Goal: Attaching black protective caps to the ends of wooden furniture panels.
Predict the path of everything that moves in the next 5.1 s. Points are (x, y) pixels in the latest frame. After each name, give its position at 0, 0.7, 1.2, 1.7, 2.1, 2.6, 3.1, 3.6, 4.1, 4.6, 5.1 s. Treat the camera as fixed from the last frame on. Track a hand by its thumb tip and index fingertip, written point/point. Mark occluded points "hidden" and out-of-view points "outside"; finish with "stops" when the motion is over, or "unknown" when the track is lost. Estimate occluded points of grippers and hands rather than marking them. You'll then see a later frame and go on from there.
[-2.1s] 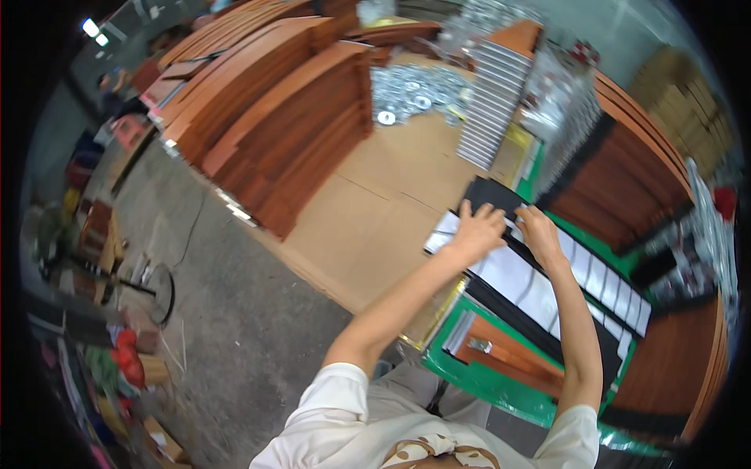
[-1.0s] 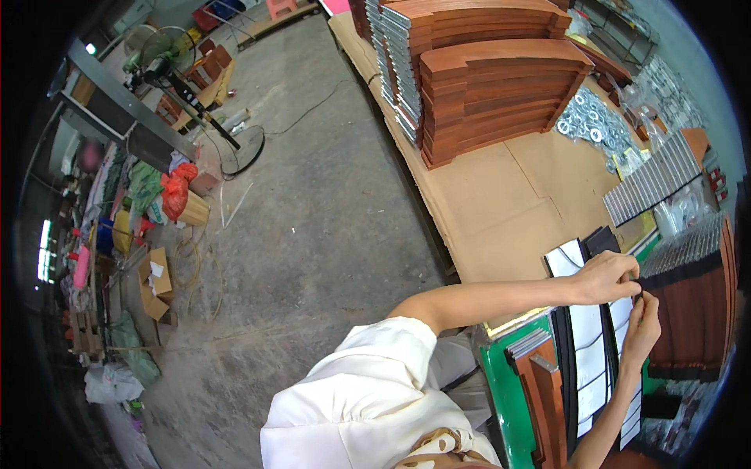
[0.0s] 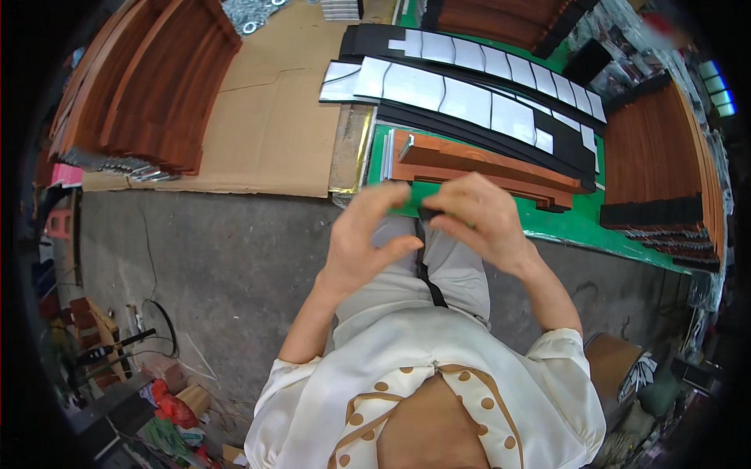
curved wooden panel: (133, 64) (133, 64) (133, 64) (133, 64) (133, 64) (133, 64) (133, 64) (143, 57) (137, 25) (355, 49) (519, 181)
small black adhesive pad: (429, 213) (427, 145) (419, 146) (424, 147) (419, 146) (394, 175) hidden hidden hidden hidden hidden
left hand: (407, 226)/(403, 199) (413, 157)/(410, 137) (416, 157)/(411, 137) (409, 154)/(411, 137) (401, 160)/(421, 142) (380, 155)/(380, 153) (365, 166)/(365, 152) (141, 86)/(126, 87) (114, 52)/(125, 43) (350, 73)/(354, 50) (533, 177)/(542, 175)
right hand: (438, 222)/(434, 200) (430, 156)/(428, 136) (428, 158)/(426, 138) (450, 147)/(447, 125) (583, 163)/(580, 155) (579, 189)/(582, 185) (570, 210)/(581, 198) (584, 209)/(591, 199) (569, 204)/(569, 200) (569, 228)/(568, 227) (572, 248)/(574, 245)

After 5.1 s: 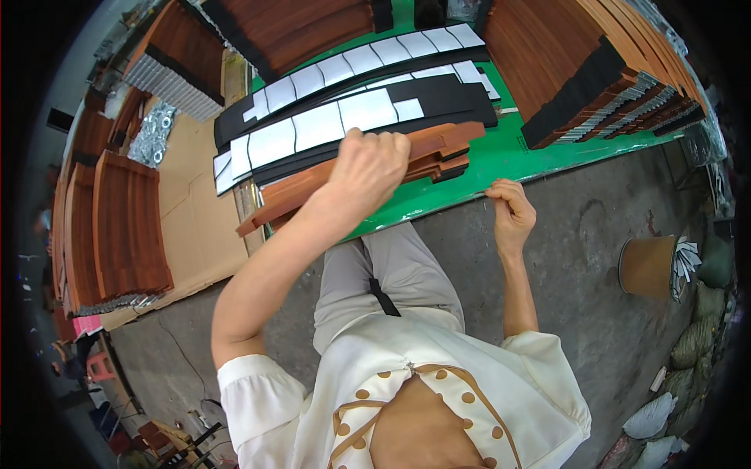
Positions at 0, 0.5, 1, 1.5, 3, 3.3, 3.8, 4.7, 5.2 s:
curved wooden panel: (364, 174) (367, 167) (378, 168) (378, 168) (362, 166) stops
small black adhesive pad: (404, 91) (404, 91) (405, 95) (405, 91) (465, 126) (461, 132) (460, 134) (465, 130) hidden
left hand: (384, 159)/(390, 151) (414, 153)/(400, 138) (387, 148)/(399, 130) (389, 153)/(401, 130) (447, 146)/(440, 128) (450, 145)/(443, 132) (452, 145)/(445, 131) (452, 138)/(450, 127) (451, 146)/(452, 125)
right hand: (493, 195)/(490, 193) (492, 144)/(487, 140) (416, 107)/(410, 96) (416, 88)/(418, 89) (477, 132)/(471, 117) (474, 136)/(467, 122) (474, 137)/(467, 123) (480, 131)/(477, 120) (480, 147)/(465, 120)

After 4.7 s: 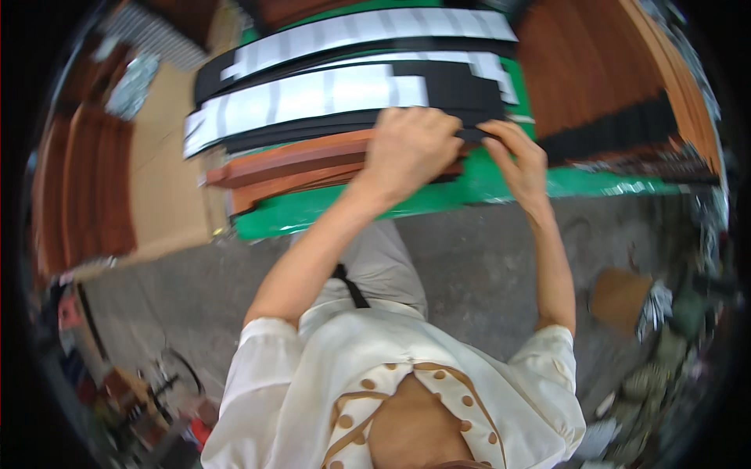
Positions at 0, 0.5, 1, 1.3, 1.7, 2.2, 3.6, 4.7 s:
curved wooden panel: (340, 152) (347, 146) (319, 158) stops
small black adhesive pad: hidden hidden hidden (248, 79) (252, 79) (255, 80) (240, 55) (238, 260)
left hand: (452, 142)/(454, 130) (450, 153)/(457, 130) (199, 125)/(198, 110) (231, 98)/(230, 83) (234, 94)/(233, 81) (236, 95)/(235, 82) (234, 101)/(238, 86) (233, 257)/(217, 256)
right hand: (487, 141)/(487, 128) (483, 157)/(473, 125) (288, 73)/(278, 69) (253, 82)/(248, 74) (261, 83)/(255, 75) (260, 87)/(257, 79) (235, 68)/(242, 65) (226, 254)/(220, 216)

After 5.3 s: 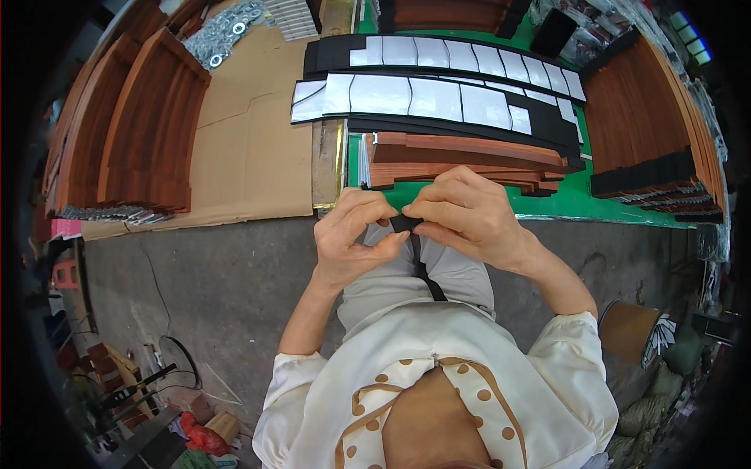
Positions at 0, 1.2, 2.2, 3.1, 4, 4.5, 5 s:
curved wooden panel: (469, 148) (472, 152) (470, 152) (480, 149) (458, 159) stops
curved wooden panel: (119, 106) (119, 106) (119, 106) (119, 106) (119, 106) (131, 99) (181, 63)
small black adhesive pad: (405, 223) (396, 139) (395, 140) (392, 143) hidden hidden hidden
left hand: (401, 229)/(391, 210) (384, 152)/(379, 133) (385, 152)/(378, 135) (375, 156)/(385, 142) (293, 152)/(279, 129) (130, 126)/(116, 141) (179, 90)/(176, 89)
right hand: (426, 231)/(415, 211) (408, 152)/(401, 131) (407, 151)/(401, 131) (418, 158)/(409, 144) (584, 177)/(588, 164) (580, 157)/(577, 147) (511, 127)/(507, 120)

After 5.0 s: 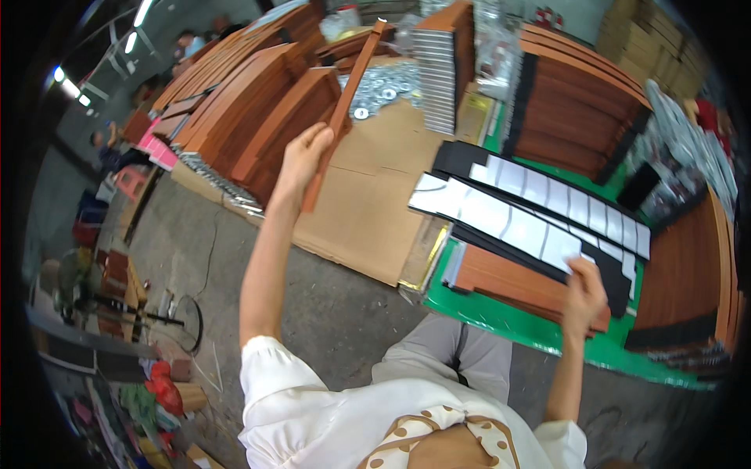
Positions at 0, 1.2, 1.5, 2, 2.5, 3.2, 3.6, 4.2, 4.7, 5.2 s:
curved wooden panel: (341, 111) (545, 283) stops
small black adhesive pad: hidden (482, 155) (482, 155) (480, 157) (483, 151) (512, 215) (496, 295) (497, 260) (489, 257) (484, 257)
left hand: (333, 134)/(327, 128) (461, 272)/(457, 255) (445, 206)/(446, 189) (467, 182)/(466, 166) (465, 177)/(465, 163) (510, 202)/(505, 214) (478, 299)/(481, 287) (470, 270)/(472, 243) (475, 267)/(476, 249) (474, 269)/(475, 250)
right hand: (571, 270)/(570, 263) (566, 298)/(566, 277) (565, 248)/(564, 228) (485, 169)/(485, 164) (494, 156)/(492, 155) (525, 221)/(523, 208) (504, 298)/(503, 283) (501, 275)/(503, 257) (495, 272)/(495, 253) (492, 272)/(491, 253)

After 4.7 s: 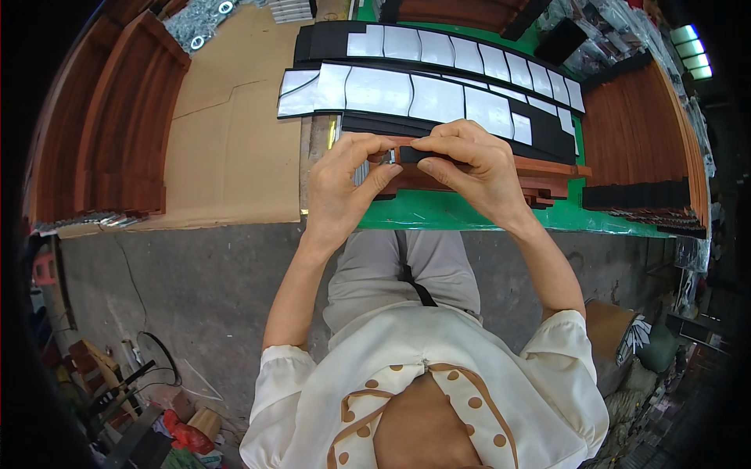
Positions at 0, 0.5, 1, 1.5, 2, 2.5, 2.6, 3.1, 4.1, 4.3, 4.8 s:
curved wooden panel: (490, 162) (489, 163) (490, 163) (491, 162) (492, 162) (490, 161) (490, 166) (476, 161) (474, 184) (480, 184) (482, 191)
small black adhesive pad: (414, 155) (407, 157) (406, 157) (404, 157) (402, 154) (380, 162) (368, 169) (389, 155) (384, 188) (371, 189) (345, 198)
right hand: (425, 170)/(417, 144) (421, 171)/(412, 145) (421, 170)/(413, 148) (420, 167)/(412, 143) (426, 166)/(424, 147) (420, 174)/(416, 157) (420, 178)/(418, 160) (466, 177)/(466, 150) (471, 197)/(461, 173) (540, 171)/(539, 147) (517, 123)/(519, 117)

